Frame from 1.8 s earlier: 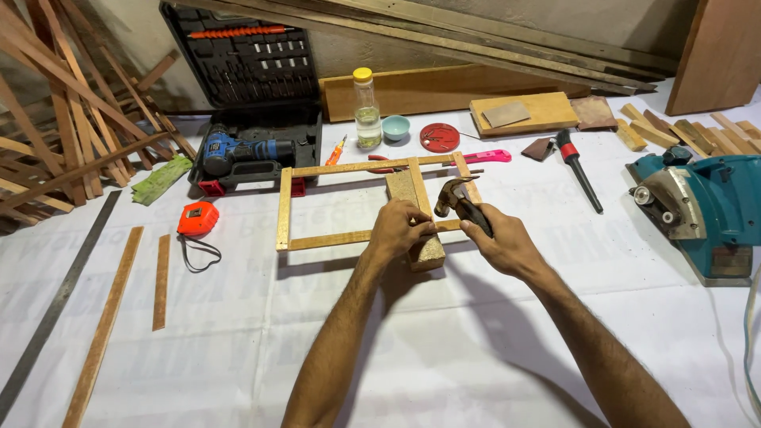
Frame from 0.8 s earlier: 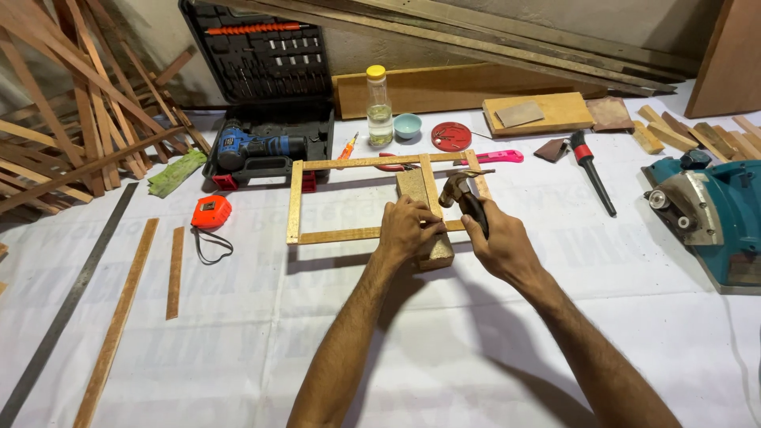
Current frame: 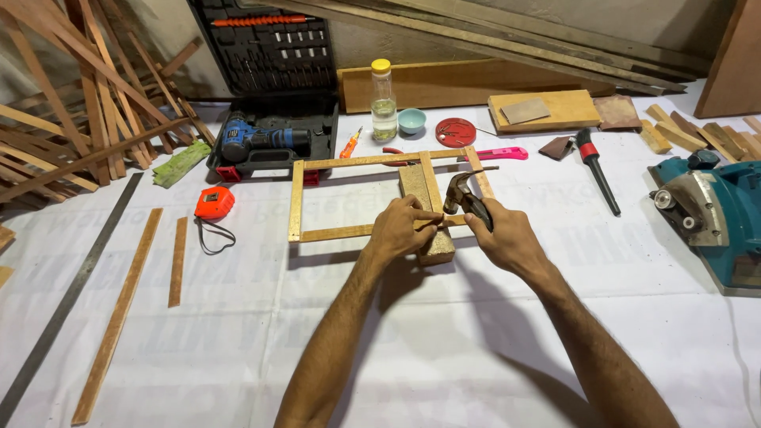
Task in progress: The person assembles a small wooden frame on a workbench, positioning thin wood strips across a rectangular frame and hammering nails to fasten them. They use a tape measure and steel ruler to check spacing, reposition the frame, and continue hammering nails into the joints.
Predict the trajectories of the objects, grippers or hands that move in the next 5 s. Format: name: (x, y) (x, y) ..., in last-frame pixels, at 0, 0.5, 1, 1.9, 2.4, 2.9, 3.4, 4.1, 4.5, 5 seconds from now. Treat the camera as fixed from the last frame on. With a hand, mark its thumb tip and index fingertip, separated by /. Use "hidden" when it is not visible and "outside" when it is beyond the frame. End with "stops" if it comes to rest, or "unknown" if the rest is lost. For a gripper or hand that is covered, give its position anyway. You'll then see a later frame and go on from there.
rectangular wooden frame: (390, 195) (385, 200) (379, 204) (379, 204) (378, 209) stops
right hand: (469, 216)/(476, 214) (469, 216)/(476, 213) (467, 206)/(472, 198) (463, 212)/(468, 201) (464, 211)/(469, 203) (459, 218)/(464, 210) (459, 223)/(466, 217) (460, 220)/(465, 211) stops

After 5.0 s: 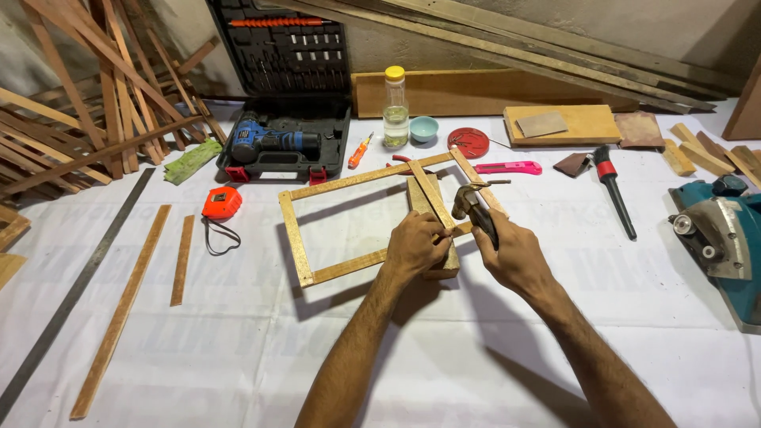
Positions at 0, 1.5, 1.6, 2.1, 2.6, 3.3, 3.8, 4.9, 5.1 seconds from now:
claw hammer: (477, 213) (473, 220) (475, 222) (475, 222) (473, 223) (474, 219) (504, 205) (588, 227) (586, 229)
rectangular wooden frame: (388, 215) (385, 219) (386, 220) (384, 216) (385, 216) (385, 221) (388, 223) (448, 220) (453, 221)
left hand: (448, 239)/(444, 237) (447, 240)/(444, 238) (447, 242)/(444, 239) (447, 241)/(446, 238) (448, 241)/(446, 237) (448, 240)/(446, 238) (457, 241)/(451, 230) (503, 268)/(503, 258) (507, 269)/(506, 256)
right hand: (477, 232)/(483, 222) (474, 238)/(482, 233) (475, 238)/(481, 228) (477, 238)/(482, 227) (473, 239)/(477, 225) (476, 239)/(481, 229) (515, 206)/(517, 208) (579, 241)/(595, 225) (577, 245)/(593, 229)

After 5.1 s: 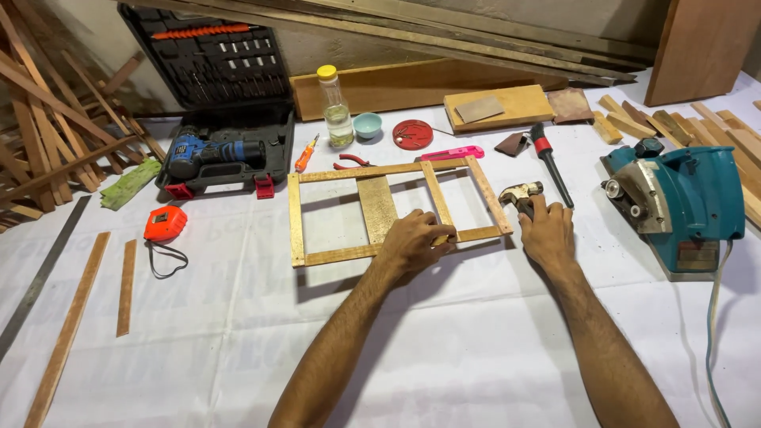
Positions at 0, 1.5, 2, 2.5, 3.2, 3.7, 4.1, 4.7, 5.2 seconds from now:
claw hammer: (526, 202) (525, 220) stops
rectangular wooden frame: (397, 209) (445, 177) (394, 216) (392, 225) (376, 230) (374, 240) stops
thick wooden block: (379, 214) (357, 215) (257, 240) (255, 236) (244, 258) stops
orange tape measure: (165, 224) (165, 224) (165, 224) (165, 224) (165, 224) (165, 224) (149, 220) (155, 225) (202, 206)
left hand: (455, 250)/(453, 237) (381, 248)/(349, 223) (275, 268)/(243, 250) (288, 263)/(266, 240) (365, 224)/(359, 211) (302, 209)/(295, 201) (192, 229)/(160, 210) (171, 237)/(158, 216) (207, 199)/(220, 197)
right hand: (520, 218)/(532, 201) (478, 189)/(497, 167) (423, 219)/(437, 197) (420, 229)/(434, 209) (415, 213)/(425, 194) (334, 211)/(334, 196) (215, 230)/(214, 217) (175, 228)/(186, 223) (224, 196)/(228, 213)

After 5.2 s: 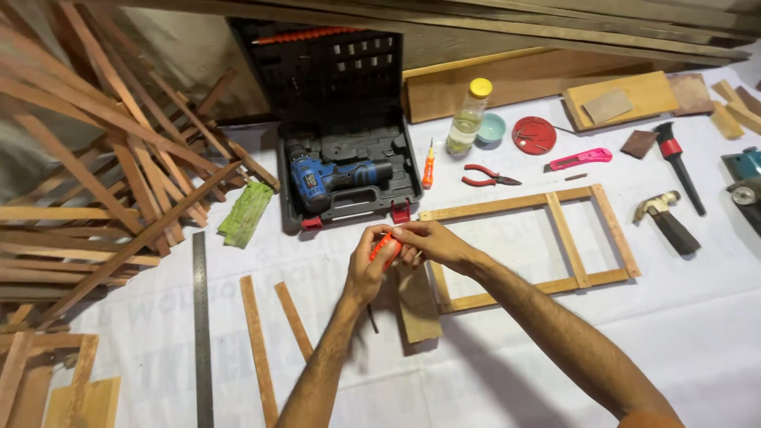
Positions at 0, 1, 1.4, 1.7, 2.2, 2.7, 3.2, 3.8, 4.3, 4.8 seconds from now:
orange tape measure: (385, 250) (549, 214) (532, 196) (524, 195) (479, 207) (452, 223) (464, 229) (478, 226) (495, 203) (494, 206)
left hand: (391, 243)/(393, 233) (554, 198)/(554, 200) (534, 178)/(533, 178) (524, 174)/(524, 178) (462, 194)/(465, 190) (439, 213)/(430, 208) (442, 214)/(436, 210) (462, 221)/(450, 217) (427, 211)/(423, 211) (426, 215)/(422, 215)
right hand: (398, 232)/(391, 243) (583, 182)/(576, 179) (540, 152)/(531, 143) (519, 149)/(515, 146) (499, 183)/(487, 187) (455, 199)/(445, 208) (455, 211)/(439, 222) (470, 223)/(461, 227) (481, 207)/(476, 202) (482, 215)/(480, 209)

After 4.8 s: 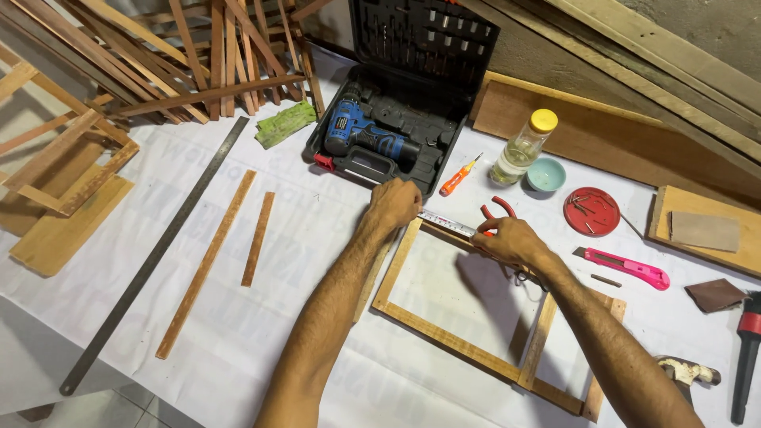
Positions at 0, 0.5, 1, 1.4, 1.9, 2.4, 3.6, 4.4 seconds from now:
orange tape measure: (493, 239) (516, 247) (512, 254) (512, 260) (529, 267) (513, 267) (496, 271) (499, 267)
left hand: (420, 207)/(417, 205) (422, 208)/(417, 207) (432, 211)/(441, 206) (459, 230)/(463, 227) (457, 228)/(463, 229) (455, 222)/(461, 225) (450, 230)/(454, 227) (450, 224)/(455, 225)
right hand: (474, 240)/(482, 235) (499, 250)/(508, 238) (497, 253)/(509, 246) (495, 261)/(509, 249) (490, 264)/(510, 245) (485, 269)/(505, 250) (449, 235)/(460, 233) (453, 252)/(463, 253)

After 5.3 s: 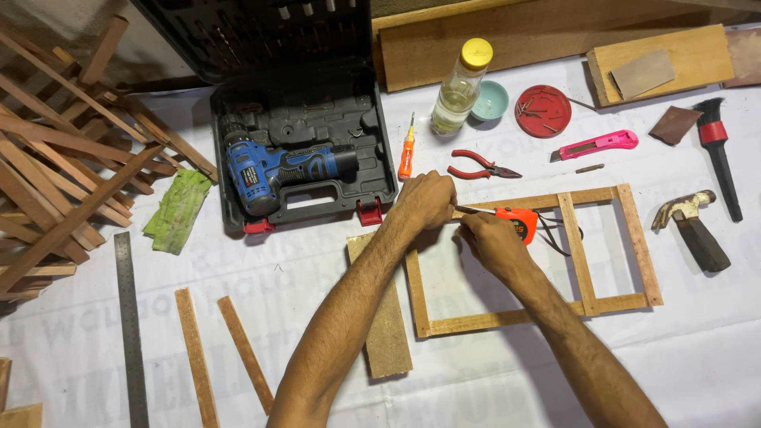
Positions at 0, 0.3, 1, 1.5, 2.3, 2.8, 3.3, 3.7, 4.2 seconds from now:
orange tape measure: (516, 225) (507, 225) (501, 255) (410, 289) (281, 299) (285, 278) (273, 273) stops
long steel ruler: (132, 345) (132, 345) (132, 345) (132, 345) (132, 345) (132, 345) (184, 363) (197, 347) (205, 322)
small nail: hidden hidden hidden hidden (314, 279) (299, 258) (203, 306) (172, 320) hidden
left hand: (444, 208)/(448, 207) (447, 209)/(450, 208) (460, 243)/(468, 232) (404, 283)/(384, 241) (312, 295)/(262, 271) (303, 281)/(258, 254) (152, 339)/(103, 343) (144, 342)/(118, 345) (160, 340)/(150, 334)
right hand: (459, 232)/(465, 228) (488, 249)/(492, 236) (490, 286)/(485, 279) (414, 277)/(408, 266) (311, 263)/(316, 267) (295, 261)/(303, 250) (202, 314)/(202, 305) (173, 328)/(172, 322) (191, 300)/(198, 297)

